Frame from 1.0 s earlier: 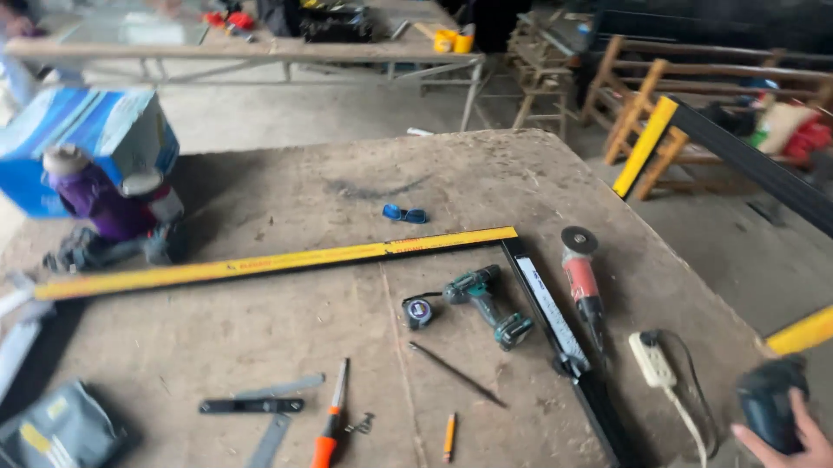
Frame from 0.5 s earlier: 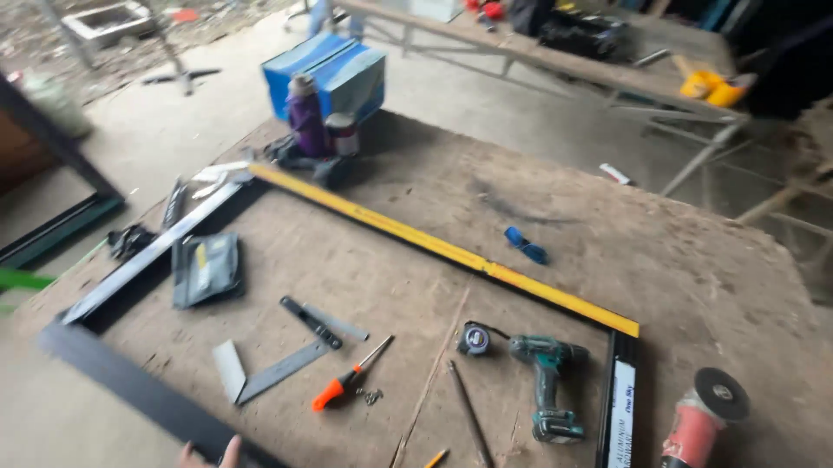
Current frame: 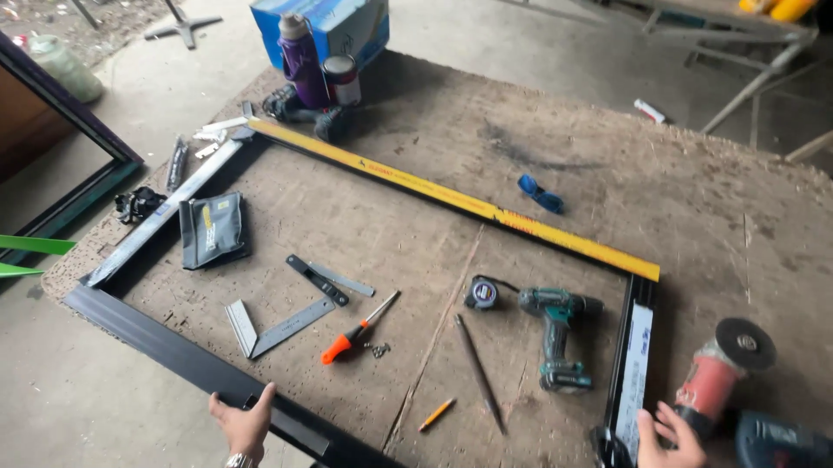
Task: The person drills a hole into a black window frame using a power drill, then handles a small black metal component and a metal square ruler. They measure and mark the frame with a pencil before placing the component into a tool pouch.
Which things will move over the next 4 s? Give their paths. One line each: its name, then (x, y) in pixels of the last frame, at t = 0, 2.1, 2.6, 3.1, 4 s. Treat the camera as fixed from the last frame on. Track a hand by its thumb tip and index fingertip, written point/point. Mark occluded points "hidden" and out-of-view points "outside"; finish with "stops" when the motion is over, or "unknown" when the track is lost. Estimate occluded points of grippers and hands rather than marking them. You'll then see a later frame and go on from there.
black window frame with yellow and white film: (436, 194) (415, 183) (414, 184) (424, 189) (424, 189)
grey tool pouch: (213, 230) (213, 230) (213, 230) (213, 230) (238, 181)
left hand: (272, 383)/(213, 398) (182, 329)/(168, 320) (178, 329)/(166, 320) (235, 349)/(234, 333) (218, 187)/(211, 185)

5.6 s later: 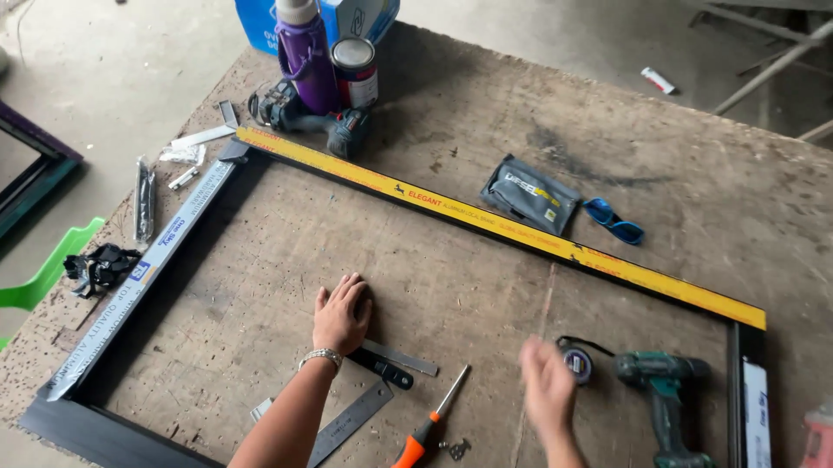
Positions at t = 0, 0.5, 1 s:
metal square ruler: (341, 426) (328, 434) outside
left hand: (369, 304)/(367, 289) outside/(328, 455) outside

